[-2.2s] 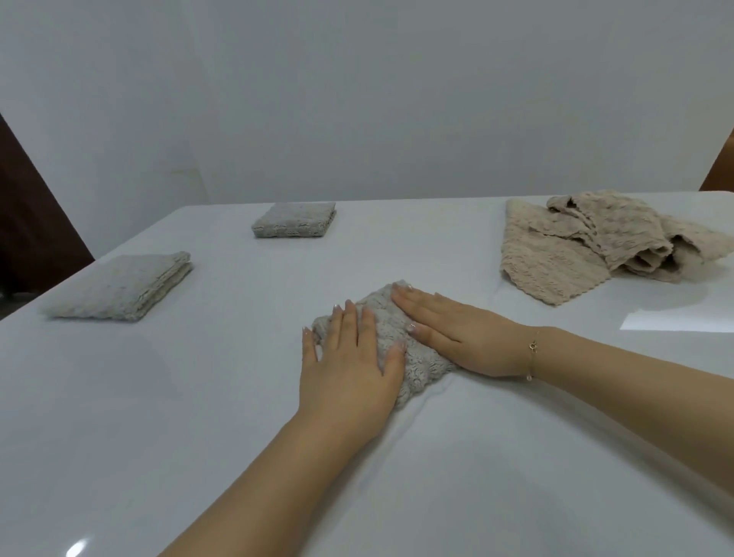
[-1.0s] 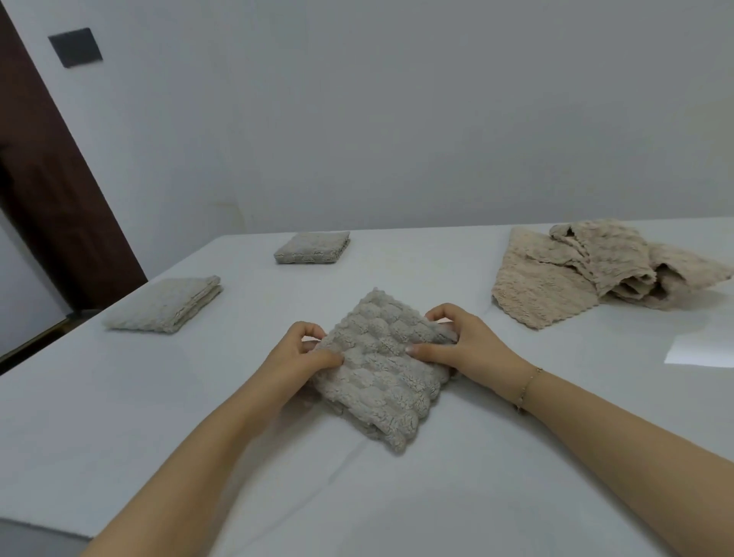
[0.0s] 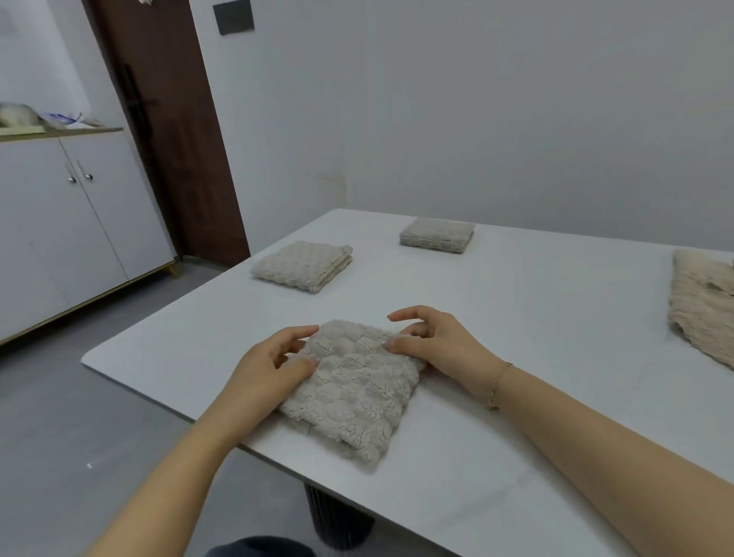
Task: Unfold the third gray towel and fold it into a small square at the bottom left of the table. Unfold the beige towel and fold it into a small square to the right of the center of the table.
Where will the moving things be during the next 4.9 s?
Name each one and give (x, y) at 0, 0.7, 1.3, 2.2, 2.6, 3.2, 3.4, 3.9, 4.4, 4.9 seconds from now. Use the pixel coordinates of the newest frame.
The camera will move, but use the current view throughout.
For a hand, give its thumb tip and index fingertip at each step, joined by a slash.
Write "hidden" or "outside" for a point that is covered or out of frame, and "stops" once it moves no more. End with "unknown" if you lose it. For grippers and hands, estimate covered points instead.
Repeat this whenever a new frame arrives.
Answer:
gray textured towel: (351, 385) (350, 389) (348, 384) (389, 365) stops
beige textured towel: (705, 304) (705, 304) (705, 304) (705, 304) (705, 304) (704, 311) (666, 309) (629, 326) (651, 329) (648, 325)
left hand: (319, 360)/(324, 329) (385, 344)/(383, 322) (394, 359)/(390, 322) (695, 383)/(679, 331) outside (688, 305)/(693, 313) (650, 286)/(655, 291) (695, 345)/(660, 317) (649, 334)/(643, 327) (634, 325)/(634, 323)
right hand: (383, 344)/(387, 322) (410, 331)/(406, 325) (418, 334)/(415, 314) outside outside outside outside (711, 328)/(721, 289) outside outside

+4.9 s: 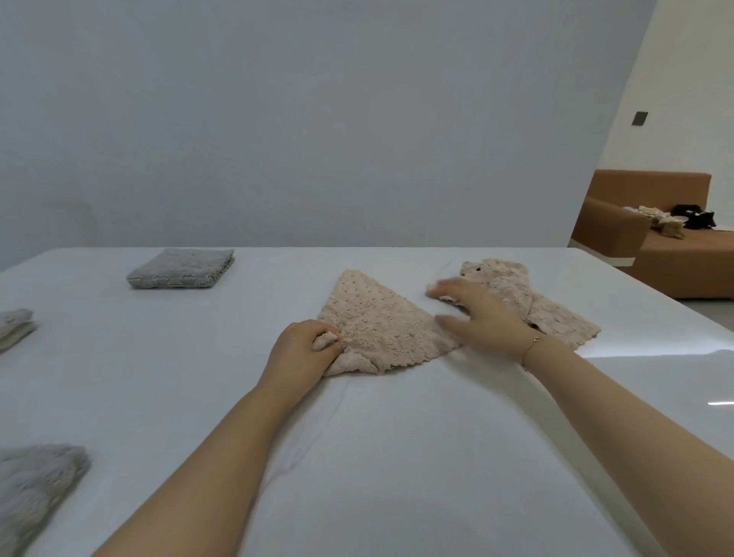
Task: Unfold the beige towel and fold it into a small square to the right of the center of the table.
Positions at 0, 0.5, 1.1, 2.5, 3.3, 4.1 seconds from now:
beige textured towel: (380, 325) (366, 330) (349, 333) (360, 365) (351, 383) (343, 374)
left hand: (342, 339)/(344, 337) (330, 334)/(322, 337) (269, 313)/(282, 316) (247, 292)/(243, 292) (237, 323)/(232, 305) (297, 467)/(296, 470)
right hand: (435, 313)/(428, 293) (409, 340)/(411, 344) (427, 345)/(422, 330) (418, 280)/(426, 291) (401, 311)/(399, 290) (418, 433)/(428, 423)

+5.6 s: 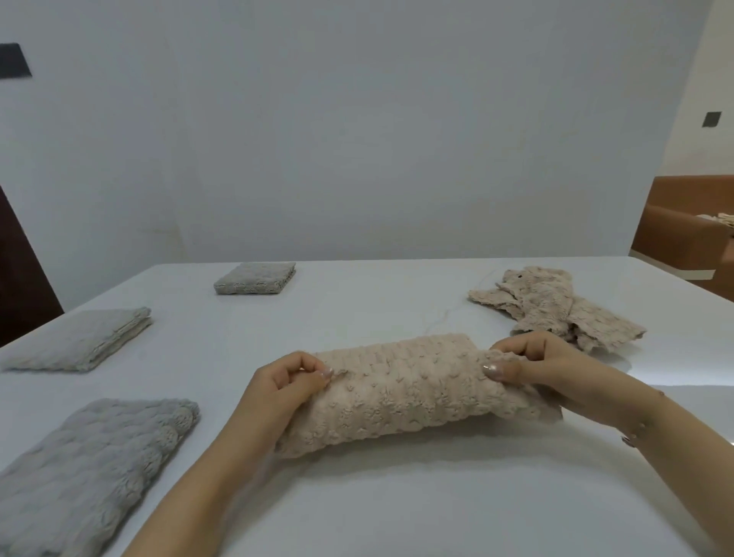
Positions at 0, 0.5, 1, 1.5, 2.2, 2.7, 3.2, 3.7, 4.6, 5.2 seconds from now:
beige textured towel: (404, 388) (408, 384) (399, 385) (389, 385) (389, 384) (383, 376) (387, 378) (392, 376) (365, 371) (349, 381)
left hand: (330, 371)/(326, 386) (334, 340)/(329, 355) (338, 361)/(328, 360) (304, 345)/(283, 366) (295, 349)/(284, 363) (366, 352)/(365, 342) (337, 367)/(334, 337) (336, 353)/(338, 332) (414, 404)/(412, 414) (340, 384)/(350, 362)
right hand: (480, 377)/(504, 392) (483, 355)/(471, 333) (458, 336)/(478, 355) (447, 330)/(470, 341) (443, 330)/(463, 340) (386, 348)/(385, 331) (433, 355)/(438, 328) (454, 346)/(451, 329) (496, 384)/(464, 353) (438, 393)/(427, 384)

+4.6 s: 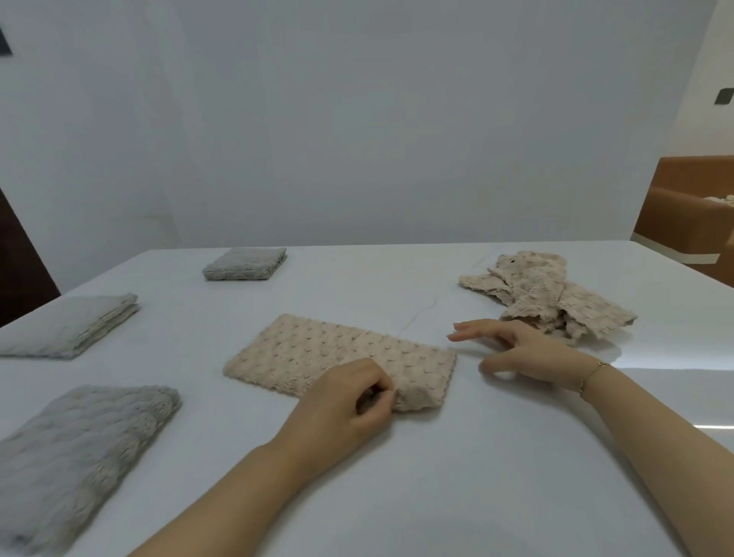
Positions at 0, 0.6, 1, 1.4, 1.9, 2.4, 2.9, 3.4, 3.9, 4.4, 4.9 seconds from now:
beige textured towel: (344, 358) (327, 369) (338, 379) (355, 391) (348, 356) (342, 357) stops
left hand: (393, 391)/(390, 401) (319, 372)/(329, 349) (350, 388)/(341, 378) (347, 387)/(326, 388) (317, 312)/(311, 303) (254, 311)/(260, 307) (292, 316)/(289, 318) (290, 329)/(287, 316) (326, 312)/(332, 319) (337, 344)/(328, 320) (356, 356)/(330, 317)
right hand: (481, 371)/(449, 340) (419, 380)/(408, 371) (411, 385)/(435, 385) (411, 387)/(452, 387) (378, 326)/(381, 320) (355, 325)/(362, 325) (351, 322)/(362, 320) (351, 319)/(362, 322) (353, 320)/(365, 327) (376, 346)/(375, 323) (380, 358)/(389, 334)

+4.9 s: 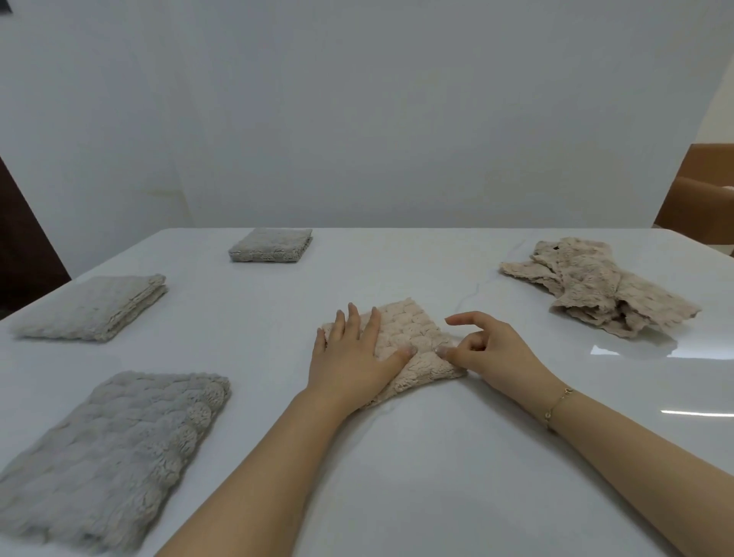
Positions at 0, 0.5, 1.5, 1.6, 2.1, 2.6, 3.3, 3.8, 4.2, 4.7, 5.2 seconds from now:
beige textured towel: (396, 348) (390, 348) (377, 349) (377, 350) (388, 350) (386, 348) (394, 351) (408, 313) (466, 244) (513, 205) (497, 247)
beige textured towel: (577, 273) (577, 273) (577, 273) (577, 273) (577, 273) (577, 273) (577, 273) (577, 273) (577, 273) (592, 258) (606, 258)
left hand: (411, 345)/(376, 304) (399, 354)/(384, 319) (380, 381)/(347, 393) (373, 386)/(345, 399) (337, 376)/(344, 381) (373, 348)/(362, 315) (364, 335)/(358, 299) (384, 299)/(384, 293) (446, 231)/(442, 225) (496, 190)/(494, 191) (482, 234)/(467, 233)
right hand: (437, 348)/(443, 323) (429, 360)/(412, 329) (355, 348)/(352, 313) (355, 347)/(351, 312) (391, 313)/(385, 277) (400, 342)/(390, 311) (402, 339)/(427, 340) (429, 305)/(443, 269) (526, 237)/(526, 222) (551, 258)/(549, 258) (565, 259)/(568, 259)

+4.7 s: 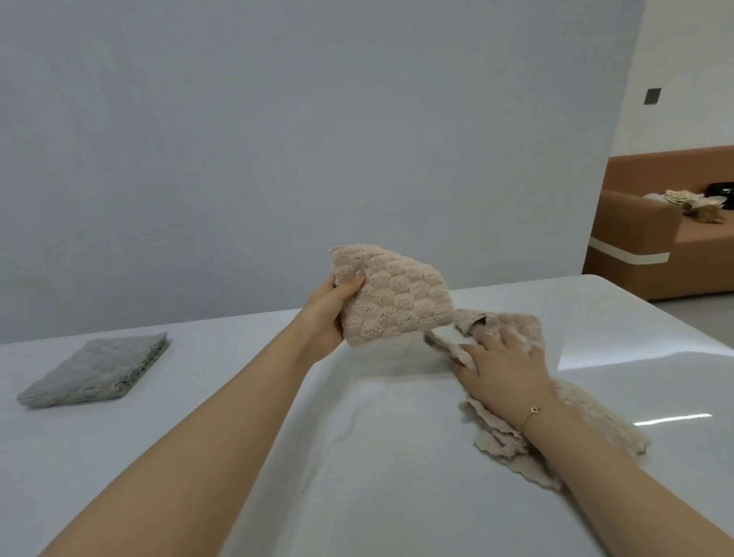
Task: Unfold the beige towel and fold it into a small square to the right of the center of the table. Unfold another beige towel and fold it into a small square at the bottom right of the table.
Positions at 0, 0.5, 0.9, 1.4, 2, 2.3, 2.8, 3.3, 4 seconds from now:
beige textured towel: (391, 295) (396, 333) (402, 330) (403, 328) (386, 338) stops
beige textured towel: (502, 350) (521, 345) (524, 344) (519, 342) (489, 359) (498, 360) (442, 296) (273, 427) (289, 488)
left hand: (367, 278)/(371, 274) (376, 318)/(362, 315) (390, 306)/(380, 285) (409, 327)/(402, 299) (312, 423)/(322, 395) (309, 437)/(325, 416) (279, 459)/(295, 436) (111, 484)/(174, 468) (166, 493)/(180, 508)
right hand: (451, 357)/(455, 349) (471, 352)/(480, 344) (478, 351)/(487, 342) (478, 340)/(491, 334) (478, 342)/(500, 325) (529, 338)/(536, 353) (457, 232)/(452, 240) (296, 402)/(282, 418) (303, 454)/(347, 482)

